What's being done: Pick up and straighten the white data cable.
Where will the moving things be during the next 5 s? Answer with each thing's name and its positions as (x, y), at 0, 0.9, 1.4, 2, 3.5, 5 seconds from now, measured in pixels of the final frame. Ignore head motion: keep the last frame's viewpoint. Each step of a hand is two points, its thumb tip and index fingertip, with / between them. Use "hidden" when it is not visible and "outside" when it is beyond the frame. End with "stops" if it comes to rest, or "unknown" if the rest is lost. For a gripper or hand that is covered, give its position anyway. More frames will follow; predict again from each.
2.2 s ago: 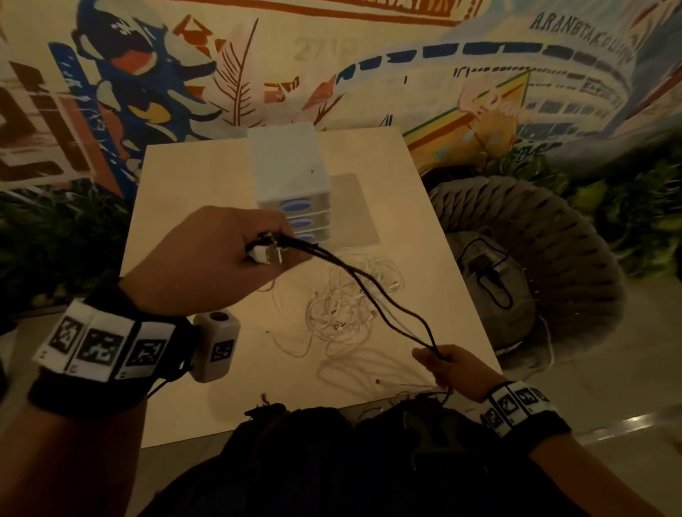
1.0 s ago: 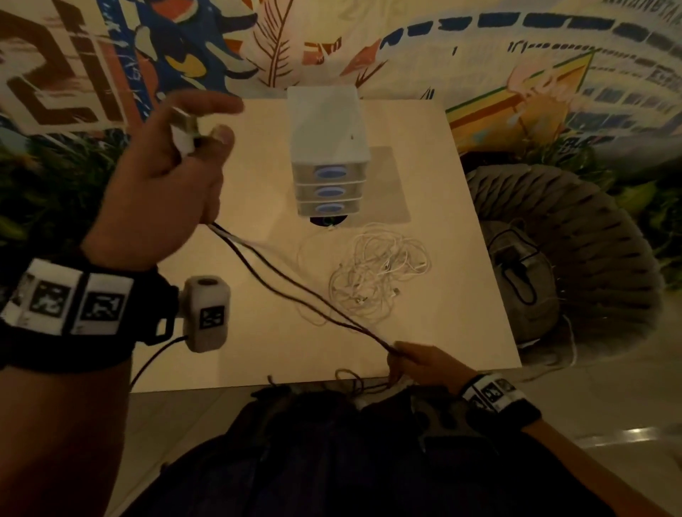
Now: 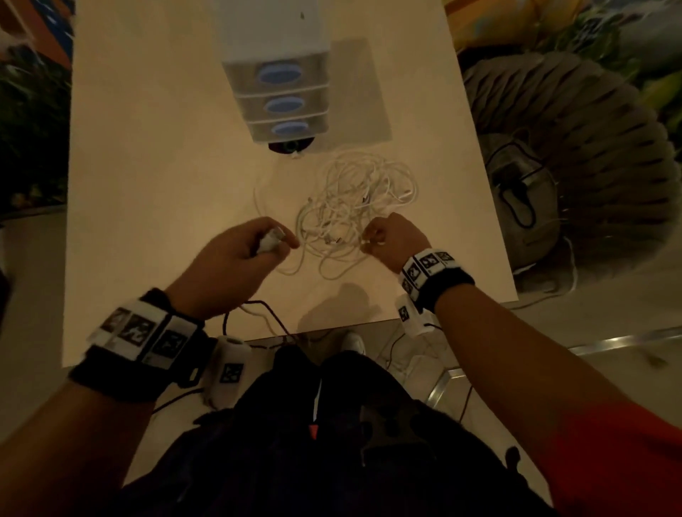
bundle of black and white USB cables: (272, 241) (305, 250) (301, 238) (301, 232) (282, 232) (301, 225)
tangled pile of white cables: (352, 205) (351, 200) (351, 192) (349, 187) (337, 206) (335, 217)
left hand: (287, 242)/(296, 246) (321, 248)/(304, 270) (322, 237)/(318, 249) (315, 232)/(315, 237) (298, 227)/(306, 236) (310, 224)/(310, 229)
right hand: (361, 248)/(367, 240) (362, 256)/(350, 258) (344, 242)/(337, 246) (333, 256)/(346, 235) (321, 213)/(323, 213) (353, 167)/(353, 171)

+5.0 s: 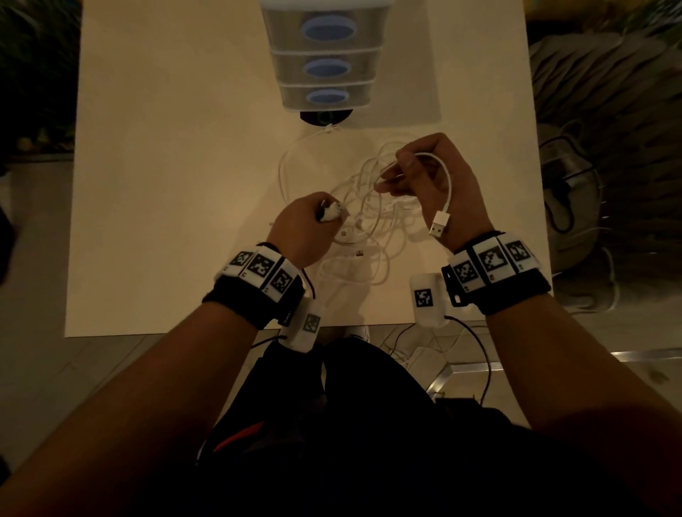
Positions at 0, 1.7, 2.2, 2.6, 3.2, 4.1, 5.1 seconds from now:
bundle of black and white USB cables: (330, 211) (300, 199) (346, 218) (325, 208) (324, 203) (339, 183) (334, 176)
white USB data cable: (439, 163) (463, 185) (393, 255) (360, 247) (377, 194) (377, 177) (391, 135)
tangled pile of white cables: (373, 208) (377, 208) (394, 185) (394, 185) (378, 201) (381, 197) (401, 178)
left hand: (342, 211)/(339, 216) (320, 199)/(320, 218) (363, 219)/(353, 244) (341, 210)/(342, 229) (338, 200)/(341, 221) (360, 179)/(364, 172) (358, 178)/(349, 182)
right hand: (405, 153)/(403, 158) (425, 180)/(416, 181) (374, 245)/(366, 231) (394, 227)/(374, 197) (389, 181)/(393, 185) (394, 179)/(397, 176) (420, 131)/(402, 133)

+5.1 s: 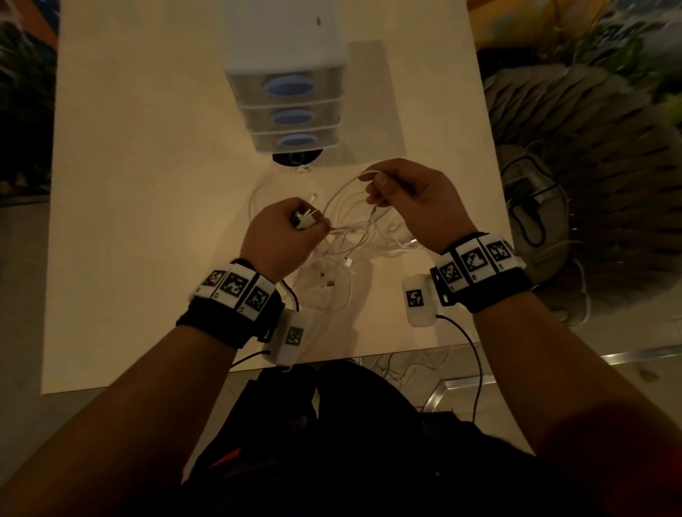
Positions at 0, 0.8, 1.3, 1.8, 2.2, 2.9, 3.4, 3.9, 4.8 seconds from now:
bundle of black and white USB cables: (305, 219) (306, 208) (297, 207) (303, 207) (306, 209) (276, 210) (258, 205) (265, 202) (328, 208)
white USB data cable: (355, 179) (346, 181) (355, 168) (335, 176) (344, 168) (345, 167) (338, 170) (357, 127) (361, 158)
tangled pile of white cables: (360, 229) (335, 238) (355, 232) (355, 232) (355, 232) (355, 232) (355, 232) (355, 232) (383, 233)
left hand: (328, 219)/(320, 223) (341, 202)/(335, 192) (324, 200)/(323, 198) (327, 206)/(327, 194) (331, 204)/(330, 193) (300, 195)/(303, 205) (282, 190)/(291, 197) (288, 187)/(295, 192) (354, 197)/(349, 211)
right hand: (381, 176)/(365, 178) (343, 199)/(336, 202) (381, 188)/(382, 180) (348, 212)/(342, 152) (342, 176)/(339, 178) (401, 162)/(391, 165) (382, 218)/(385, 206) (415, 164)/(412, 169) (368, 176)/(370, 178)

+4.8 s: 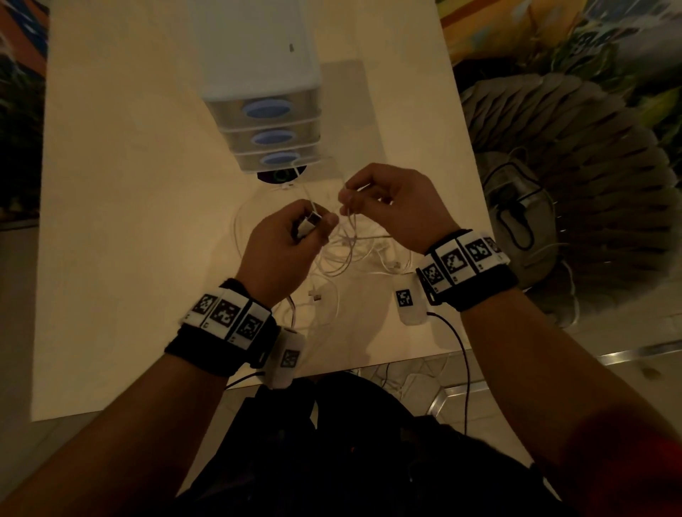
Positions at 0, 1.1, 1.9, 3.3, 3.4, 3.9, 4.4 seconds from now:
bundle of black and white USB cables: (307, 225) (279, 214) (277, 217) (276, 230) (271, 226) (280, 230) (291, 237)
white USB data cable: (336, 176) (319, 215) (316, 202) (343, 130) (349, 128) (314, 189) (324, 209)
tangled pile of white cables: (352, 250) (331, 256) (329, 256) (339, 266) stops
left hand: (332, 213)/(328, 227) (298, 199)/(309, 205) (304, 208)/(303, 198) (296, 222)/(297, 231) (291, 215)/(295, 227) (303, 221)/(299, 227) (309, 237)/(306, 227)
right hand: (343, 193)/(347, 194) (336, 223)/(334, 219) (332, 201)/(341, 208) (382, 77)/(368, 107) (394, 79)/(380, 103) (373, 206)/(354, 163) (329, 211)/(326, 216)

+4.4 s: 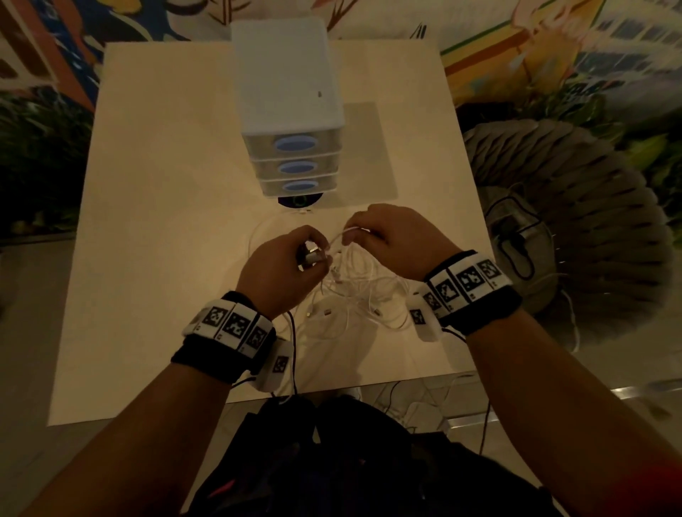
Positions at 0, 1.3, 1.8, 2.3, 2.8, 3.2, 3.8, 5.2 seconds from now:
bundle of black and white USB cables: (312, 255) (355, 254) (277, 204) (310, 226) (313, 223) (295, 221) (266, 215) (301, 236)
white USB data cable: (343, 231) (358, 204) (342, 209) (343, 236) (255, 236) (337, 204) (322, 181) (370, 294)
left hand: (328, 256)/(326, 247) (379, 249)/(382, 262) (295, 185)/(309, 195) (329, 215)/(339, 214) (330, 214)/(337, 238) (314, 205)/(325, 229) (284, 193)/(301, 216) (360, 228)/(329, 221)
right hand: (348, 233)/(344, 237) (371, 172)/(352, 175) (380, 247)/(379, 259) (392, 175)/(388, 191) (349, 240)/(351, 205) (340, 260)/(342, 249) (356, 204)/(347, 212) (419, 349)/(411, 361)

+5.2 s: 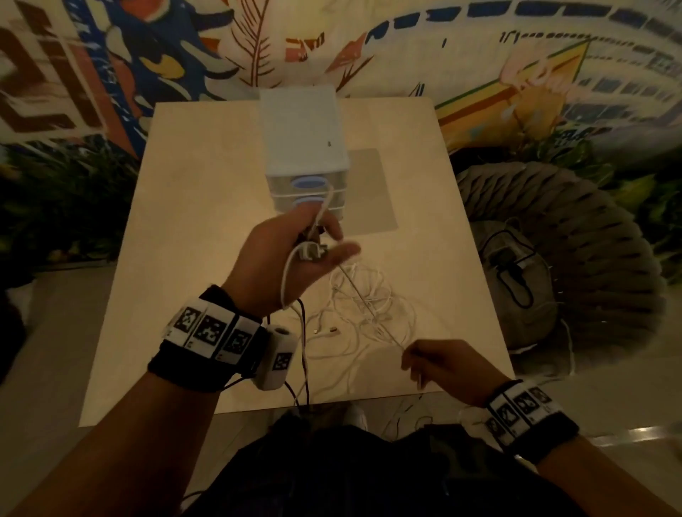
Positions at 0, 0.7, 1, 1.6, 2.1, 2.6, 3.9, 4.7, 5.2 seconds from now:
bundle of black and white USB cables: (311, 250) (298, 270) (307, 271) (303, 294) (290, 280) (263, 216) (275, 171) (130, 117) (177, 174)
white USB data cable: (368, 304) (330, 347) (309, 374) (340, 245) (370, 238) (366, 318) (327, 346) (281, 304) (299, 329)
left hand: (356, 245)/(333, 240) (332, 261)/(299, 270) (343, 256)/(340, 277) (338, 287)/(339, 304) (318, 269)/(327, 282) (271, 188)/(309, 201) (305, 183)/(310, 157) (162, 124)/(178, 158) (218, 199)/(178, 226)
right hand: (414, 359)/(406, 369) (428, 381)/(414, 353) (370, 256)/(376, 189) (329, 230)/(322, 219) (378, 166)/(365, 155) (341, 217)/(335, 232) (298, 218)/(286, 255) (373, 389)/(395, 412) (393, 441)/(397, 422)

